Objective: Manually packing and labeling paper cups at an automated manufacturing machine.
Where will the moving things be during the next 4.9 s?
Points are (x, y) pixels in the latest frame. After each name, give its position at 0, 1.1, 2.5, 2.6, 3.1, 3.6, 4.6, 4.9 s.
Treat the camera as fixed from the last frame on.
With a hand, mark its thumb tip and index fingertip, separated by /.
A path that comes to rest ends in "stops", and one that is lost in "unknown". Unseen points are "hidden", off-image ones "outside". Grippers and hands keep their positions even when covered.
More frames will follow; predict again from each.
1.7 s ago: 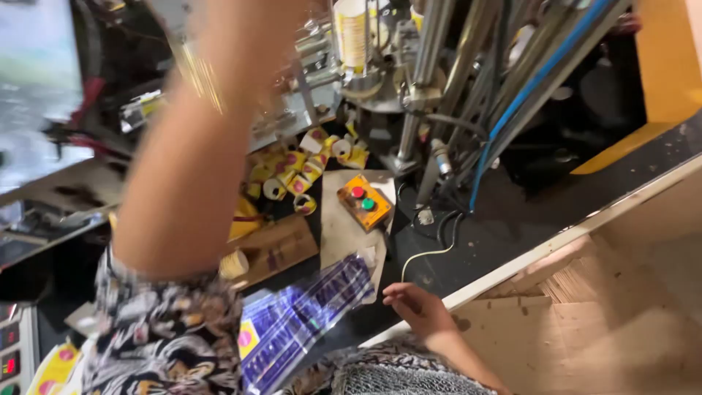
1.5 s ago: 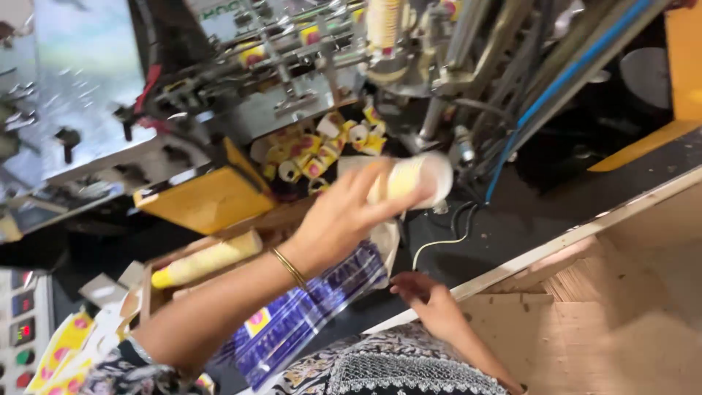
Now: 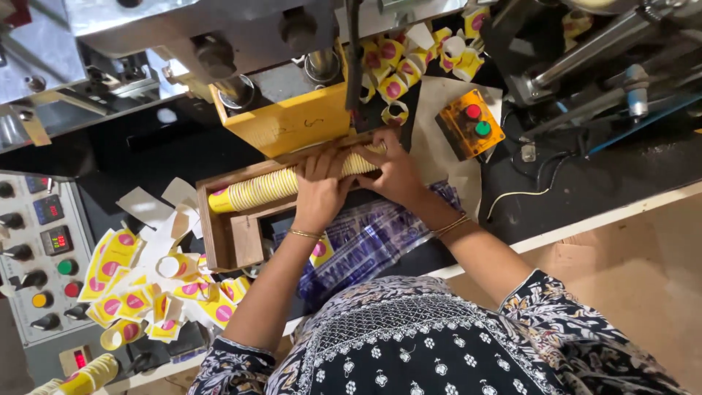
long stack of yellow paper cups: (280, 184) (286, 198) stops
short stack of yellow paper cups: (362, 159) (367, 208) stops
clear plastic sleeve with purple print: hidden (346, 279) (353, 250) (344, 246) (310, 256) (335, 277) (356, 317) (357, 300)
left hand: (354, 179)/(345, 150) (307, 290)/(308, 285) (269, 289)/(276, 285) (256, 291)/(258, 287) (199, 307)/(200, 298) (231, 337)/(239, 330) (330, 308)/(304, 320) (335, 294)/(311, 298)
right hand: (359, 178)/(356, 147) (359, 294)/(349, 264) (418, 223)/(413, 215) (424, 219)/(417, 213) (413, 224)/(405, 214) (392, 290)/(459, 253) (367, 356)/(371, 307) (387, 290)/(387, 286)

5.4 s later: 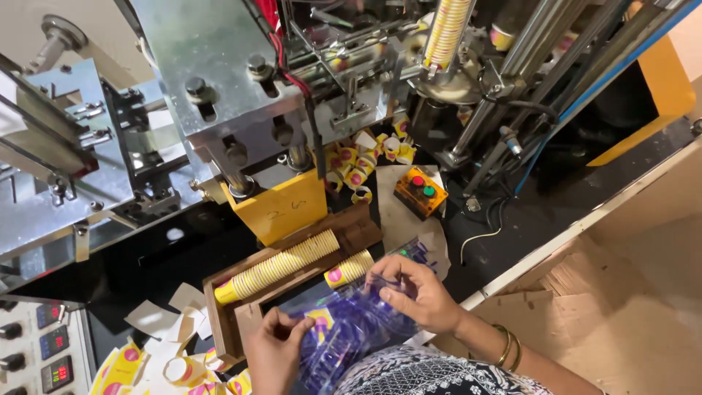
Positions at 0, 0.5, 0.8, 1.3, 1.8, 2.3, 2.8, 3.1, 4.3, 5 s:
clear plastic sleeve with purple print: (346, 324) (361, 309) (377, 315) (337, 335) (298, 342) (281, 290) (354, 337) (363, 343) (387, 333) (388, 340)
left hand: (307, 319)/(298, 327) (351, 318)/(335, 281) (369, 318)/(366, 300) (289, 326)/(295, 334) (223, 365)/(210, 375) outside/(170, 388) (370, 337)/(348, 304) (360, 336)/(346, 316) (381, 320)/(379, 295) (372, 325)/(376, 310)
right hand: (384, 295)/(393, 289) (387, 287)/(389, 269) (399, 273)/(409, 257) (372, 330)/(363, 318) (374, 292)/(369, 284) (348, 294)/(341, 278) (361, 343)/(355, 324) (381, 323)/(375, 311) (384, 303)/(385, 270) (393, 313)/(394, 309)

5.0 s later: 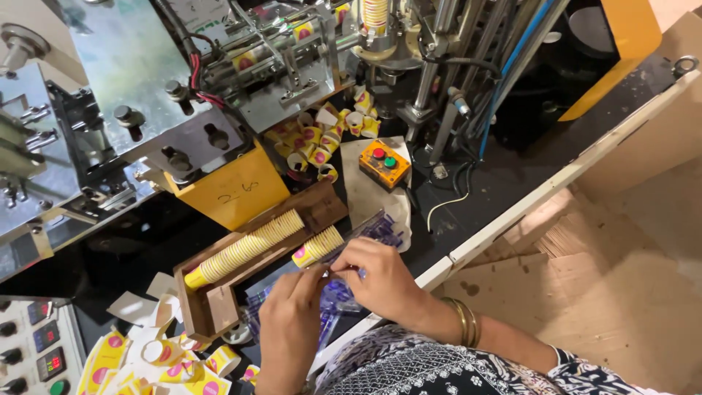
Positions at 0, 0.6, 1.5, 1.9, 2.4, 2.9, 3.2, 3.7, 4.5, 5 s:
long stack of yellow paper cups: (245, 249) (245, 249) (257, 242) (264, 246) (214, 343) (260, 372) outside outside outside outside
clear plastic sleeve with purple print: (335, 294) (320, 280) (394, 268) (384, 277) (362, 277) (318, 277) (290, 269) (360, 366) outside outside
left hand: (320, 281)/(322, 267) (294, 276)/(290, 277) (228, 282)/(215, 261) (221, 276)/(218, 268) (189, 282)/(190, 255) (200, 274)/(220, 233) (229, 334)/(255, 265) outside/(341, 375) outside outside
right hand: (340, 270)/(341, 266) (353, 271)/(351, 272) (319, 232)/(322, 234) (325, 226)/(327, 230) (308, 363)/(309, 370) (307, 237)/(315, 233) (277, 239)/(303, 241) (400, 390)/outside outside outside

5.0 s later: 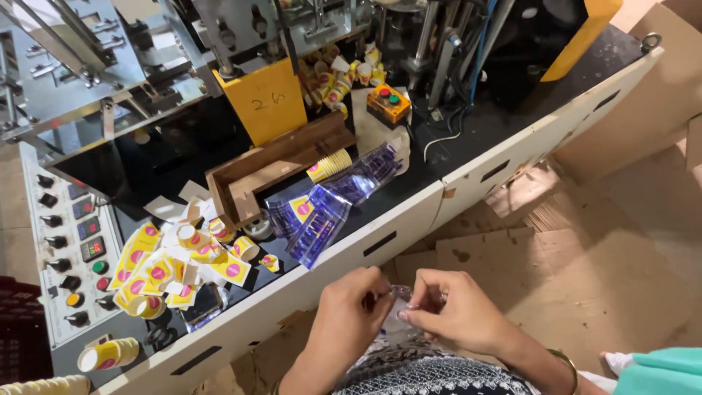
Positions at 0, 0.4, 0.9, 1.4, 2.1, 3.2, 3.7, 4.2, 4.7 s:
long stack of yellow paper cups: (393, 316) (379, 285) (356, 307) (379, 275) (394, 273) (338, 307) hidden hidden hidden
clear plastic sleeve with purple print: (395, 309) (383, 282) (358, 304) (377, 269) (401, 275) (336, 303) hidden hidden hidden
left hand: (386, 294)/(376, 290) (362, 287)/(369, 267) (337, 281)/(349, 295) (374, 291)/(378, 280) (382, 285)/(390, 272) (350, 319)/(327, 289) outside (264, 356)/(252, 344) (327, 195)/(337, 176)
right hand: (402, 310)/(419, 307) (410, 270)/(402, 262) (398, 303)/(390, 305) (383, 273)/(389, 269) (401, 281)/(406, 269) (353, 301)/(362, 300) (359, 338)/(343, 332) (326, 318)/(314, 304) (385, 254)/(380, 236)

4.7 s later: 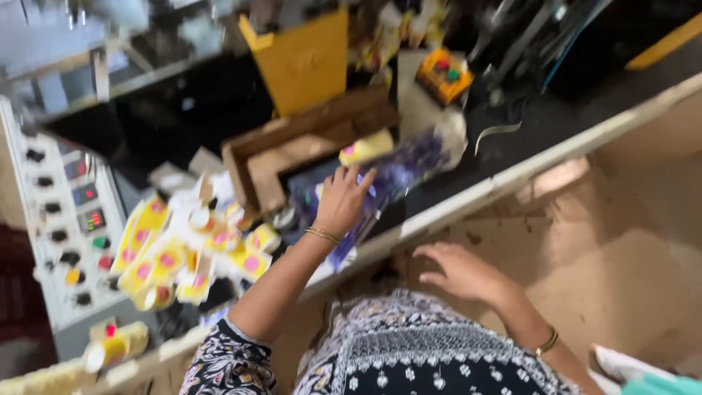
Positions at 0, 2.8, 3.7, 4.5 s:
short stack of yellow paper cups: (366, 148) hidden (329, 143) (317, 144)
right hand: (421, 277)/(416, 251) (461, 238)/(453, 219) (410, 229)/(403, 209) (400, 218)/(394, 198)

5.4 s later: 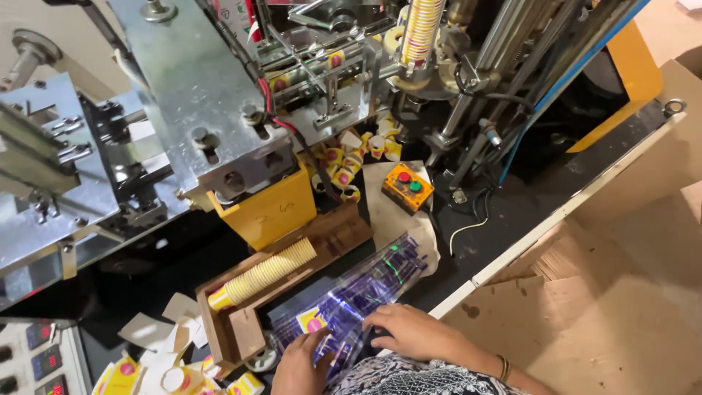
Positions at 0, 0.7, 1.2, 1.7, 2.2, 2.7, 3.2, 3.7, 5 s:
clear plastic sleeve with purple print: (351, 313) (361, 344) (361, 344) (361, 344) (361, 344) (361, 344) (361, 344) (361, 344) (353, 349)
left hand: (332, 356)/(327, 326) outside outside outside (139, 295)/(129, 286) (4, 198)/outside (105, 381)/(102, 366) (147, 356)/(154, 344) (335, 351)/(331, 324)

